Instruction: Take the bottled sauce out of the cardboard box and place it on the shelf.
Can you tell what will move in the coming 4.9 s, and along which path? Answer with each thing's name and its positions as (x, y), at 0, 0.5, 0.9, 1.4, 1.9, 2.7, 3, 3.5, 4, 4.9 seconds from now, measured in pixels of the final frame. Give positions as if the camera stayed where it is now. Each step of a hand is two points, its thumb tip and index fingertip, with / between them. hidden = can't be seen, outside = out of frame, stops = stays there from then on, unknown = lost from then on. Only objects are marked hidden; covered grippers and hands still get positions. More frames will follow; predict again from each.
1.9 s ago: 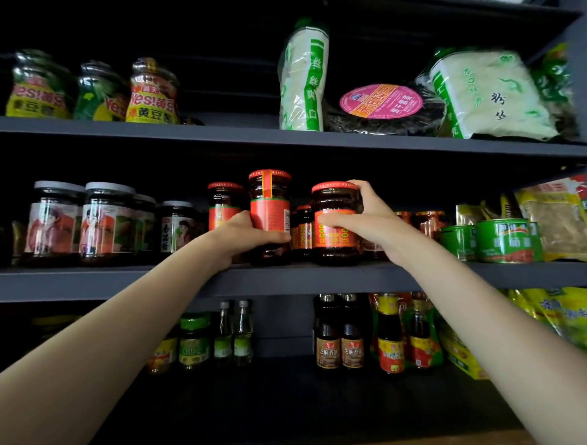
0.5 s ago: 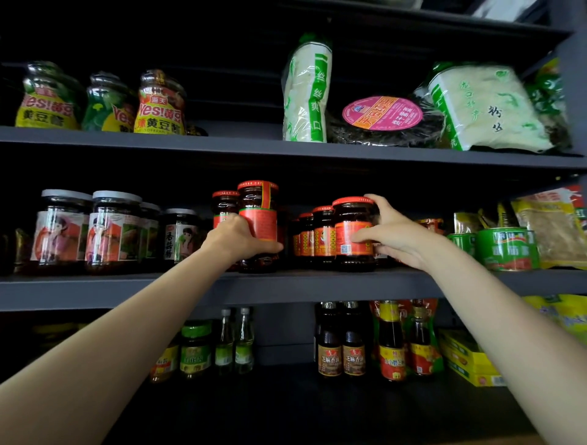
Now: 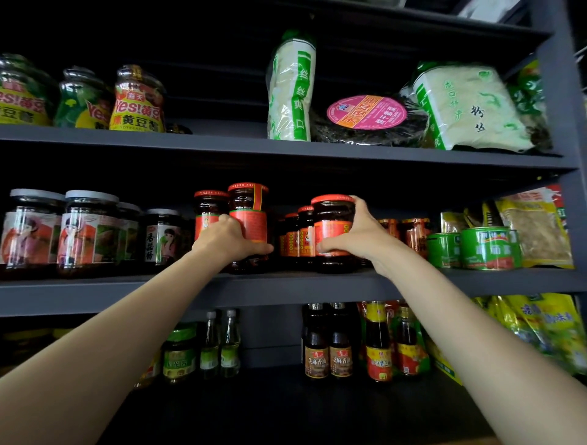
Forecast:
wide red-lidded sauce jar: (334, 233) (366, 236) (350, 236) (325, 232) stops
left hand: (273, 244)/(234, 236) (274, 245)/(237, 239) (275, 246)/(236, 235) (282, 242)/(243, 229) (271, 259)/(257, 249) (181, 220)/(192, 214) (199, 223)/(200, 216) (193, 224)/(203, 217) (197, 229)/(207, 222) (198, 231)/(209, 230)
right hand: (317, 248)/(344, 195) (350, 248)/(384, 200) (334, 249)/(368, 200) (305, 249)/(331, 196) (300, 252)/(329, 217) (256, 231)/(267, 205) (228, 245)/(280, 208) (233, 249)/(275, 218) (245, 252)/(266, 231) (252, 263)/(250, 250)

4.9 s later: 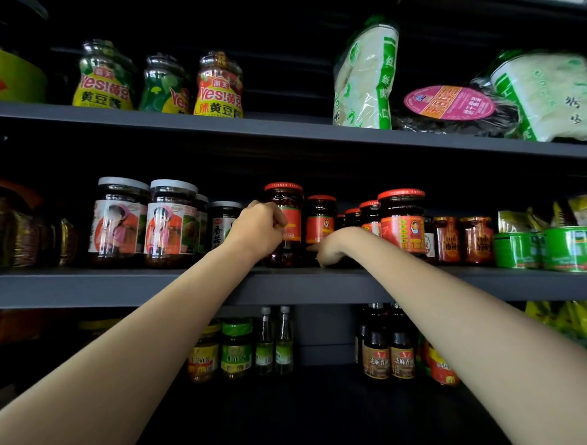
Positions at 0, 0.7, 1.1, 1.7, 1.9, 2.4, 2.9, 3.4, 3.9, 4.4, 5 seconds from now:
wide red-lidded sauce jar: (403, 227) (403, 227) (403, 227) (401, 226) (400, 225) (390, 225) (395, 225) stops
left hand: (273, 224)/(284, 223) (261, 216)/(268, 207) (66, 274)/(82, 252) (367, 251)/(369, 231) (379, 256)/(381, 238) (377, 258)/(375, 250) (301, 243)/(299, 227) unknown
right hand: (322, 258)/(314, 245) (281, 225)/(264, 213) (184, 225)/(172, 201) (397, 244)/(419, 234) (402, 249)/(421, 236) (395, 250)/(406, 234) (319, 237)/(306, 207) unknown

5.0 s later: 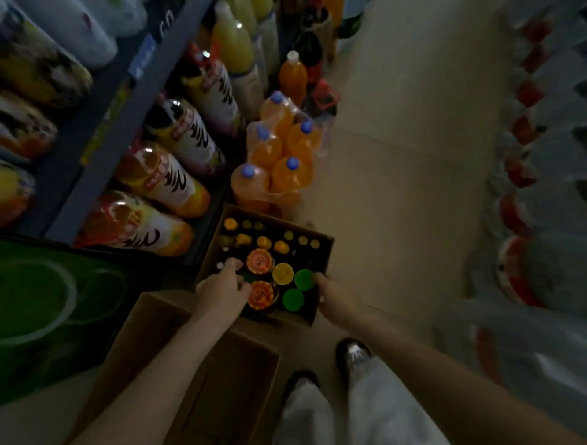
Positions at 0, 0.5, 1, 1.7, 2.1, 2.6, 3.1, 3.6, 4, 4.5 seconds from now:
orange-labelled chili oil jar: (260, 263) (258, 267) (235, 261) (167, 335) hidden hidden hidden hidden hidden hidden
orange-labelled chili oil jar: (261, 295) (261, 295) (261, 295) (250, 288) hidden hidden hidden hidden hidden hidden
left hand: (246, 279)/(242, 262) (232, 275)/(230, 254) (253, 278)/(243, 246) (187, 340)/(167, 323) unknown
right hand: (318, 301)/(312, 275) (260, 271)/(238, 265) (226, 257)/(196, 241) (245, 298)/(231, 263) unknown

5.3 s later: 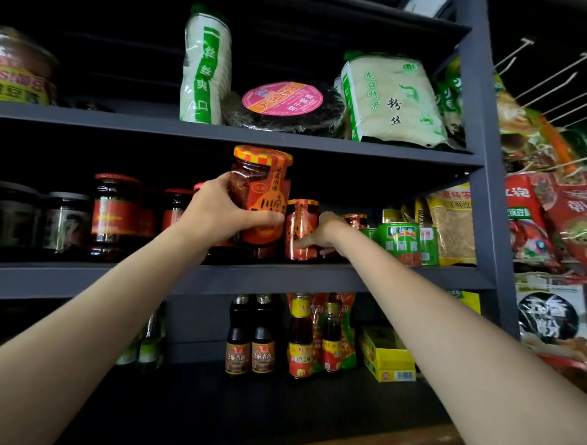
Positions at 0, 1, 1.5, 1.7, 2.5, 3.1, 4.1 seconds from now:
wide red-lidded sauce jar: (205, 220) (205, 220) (205, 220) (205, 220) (218, 222) (216, 223) hidden
orange-labelled chili oil jar: (260, 195) (294, 226) (280, 226) (273, 226) (265, 225) (263, 224) hidden
orange-labelled chili oil jar: (302, 230) (254, 226) (254, 226) hidden hidden hidden hidden
left hand: (284, 216)/(262, 185) (240, 199)/(245, 185) (230, 225)/(252, 196) (229, 226)/(249, 195) (229, 236)/(196, 171) (211, 234)/(206, 213) unknown
right hand: (292, 244)/(314, 225) (259, 209)/(290, 202) (263, 235)/(281, 207) (251, 234)/(279, 204) (248, 244)/(264, 224) (265, 243)/(286, 179) unknown

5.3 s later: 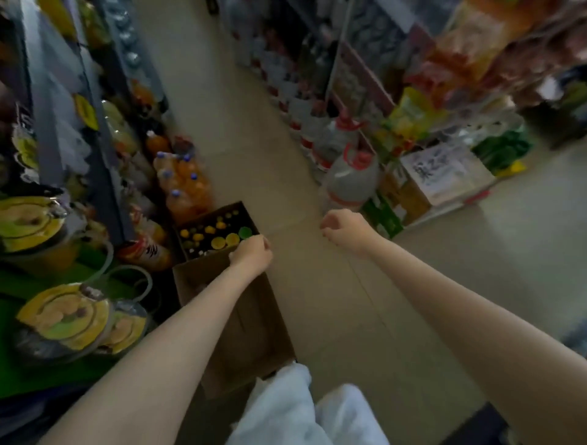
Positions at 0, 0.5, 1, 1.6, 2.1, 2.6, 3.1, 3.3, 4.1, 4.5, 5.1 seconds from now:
yellow-capped sesame oil bottle: (221, 227) (221, 227) (221, 227) (224, 216) (190, 234) (194, 226) (129, 285) hidden hidden hidden hidden
yellow-capped sesame oil bottle: (210, 231) (210, 231) (210, 231) (210, 231) (210, 230) (212, 215) (164, 226) outside hidden hidden hidden
left hand: (267, 248)/(272, 249) (221, 205)/(224, 206) (208, 228)/(205, 226) (219, 226)/(209, 222) (194, 228)/(189, 226) (200, 219)/(192, 218) (158, 257)/(114, 258) unknown
right hand: (324, 228)/(320, 225) (277, 187)/(277, 188) (226, 227)/(217, 216) (222, 214)/(215, 211) (212, 231)/(207, 224) (204, 214)/(195, 206) (80, 215)/(49, 208) unknown

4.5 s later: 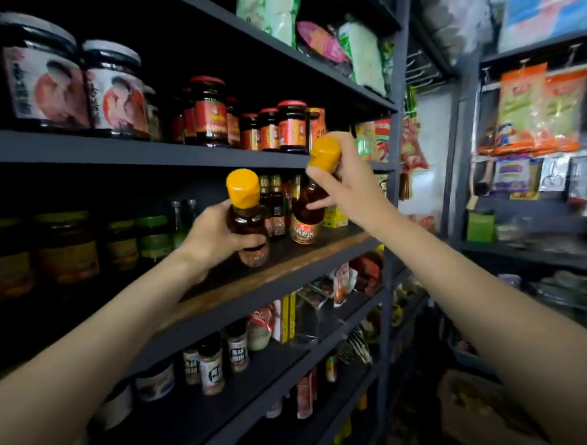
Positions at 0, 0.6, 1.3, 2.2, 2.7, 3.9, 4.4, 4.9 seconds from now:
yellow-capped sesame oil bottle: (248, 221) (260, 216) (265, 214) (267, 212) (273, 211) hidden hidden hidden
yellow-capped sesame oil bottle: (314, 194) (299, 213) (284, 213) (287, 207) (289, 207) hidden hidden hidden
left hand: (266, 240)/(257, 211) (270, 221)/(262, 203) (277, 236)/(269, 218) (279, 231)/(269, 215) (288, 227)/(274, 222) unknown
right hand: (306, 168)/(314, 141) (290, 197)/(286, 178) (286, 222)/(277, 199) (292, 212)/(290, 188) (283, 228)/(280, 220) unknown

